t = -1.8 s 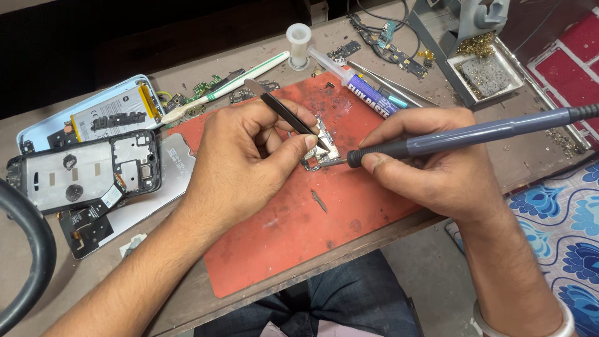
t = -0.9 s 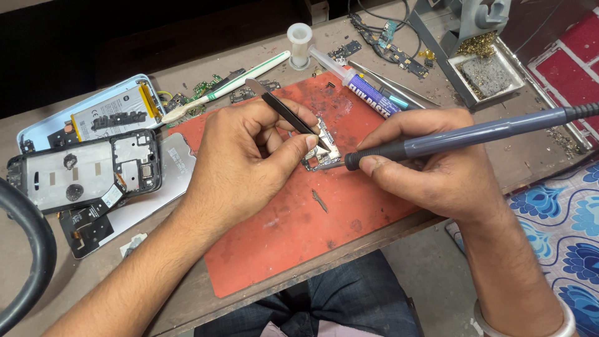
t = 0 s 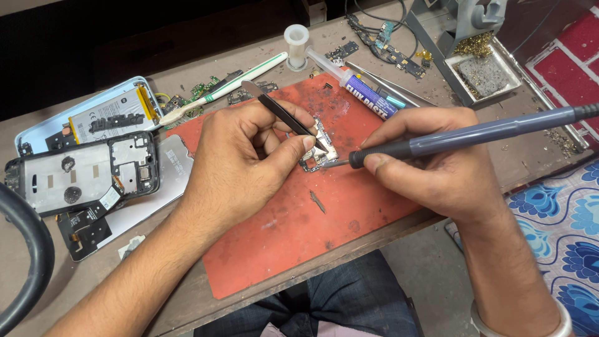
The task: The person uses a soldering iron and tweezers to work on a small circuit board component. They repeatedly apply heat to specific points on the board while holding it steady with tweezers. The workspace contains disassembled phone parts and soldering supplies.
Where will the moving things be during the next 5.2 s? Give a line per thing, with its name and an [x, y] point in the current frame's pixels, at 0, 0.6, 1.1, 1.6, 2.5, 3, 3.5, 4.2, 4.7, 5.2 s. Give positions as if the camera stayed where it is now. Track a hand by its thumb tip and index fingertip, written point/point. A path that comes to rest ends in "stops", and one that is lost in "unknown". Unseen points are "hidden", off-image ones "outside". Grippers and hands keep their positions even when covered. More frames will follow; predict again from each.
blue-grey soldering iron: [465, 137] [473, 130] [474, 131] [476, 130] [473, 131] [470, 132] [472, 131] [474, 132] [485, 126] [482, 127]
right hand: [374, 162]/[371, 150] [380, 154]/[377, 146] [381, 154]/[378, 146] [383, 150]/[380, 144] [379, 152]/[375, 144] [376, 154]/[374, 147] [379, 152]/[375, 145] [381, 153]/[376, 145] [389, 147]/[388, 144] [387, 148]/[385, 144]

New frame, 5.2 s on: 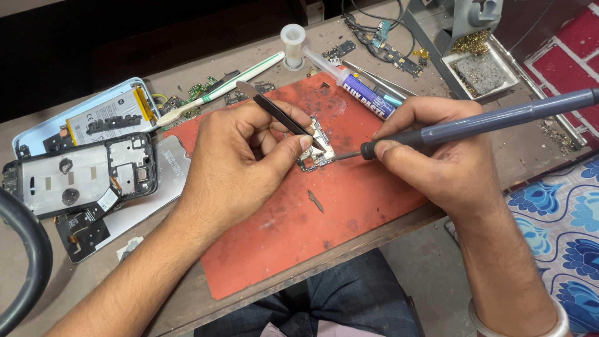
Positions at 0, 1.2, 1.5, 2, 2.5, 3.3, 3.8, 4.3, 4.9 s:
blue-grey soldering iron: [478, 124] [478, 125] [479, 124] [479, 125] [496, 79] [466, 107] stops
right hand: [383, 147]/[381, 143] [382, 147]/[381, 145] [382, 147]/[382, 144] [383, 135]/[373, 120] [392, 105]/[385, 102] [372, 132]/[366, 119] stops

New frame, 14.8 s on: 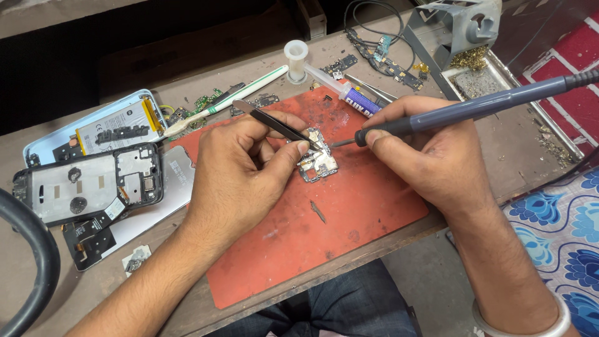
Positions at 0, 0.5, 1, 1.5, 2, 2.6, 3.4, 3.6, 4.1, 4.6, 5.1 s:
right hand: [373, 135]/[368, 129] [373, 134]/[369, 128] [372, 135]/[370, 128] [373, 135]/[370, 128] [372, 138]/[370, 130] [373, 136]/[370, 129] [377, 137]/[374, 132] [380, 139]/[371, 130] [382, 150]/[375, 147] stops

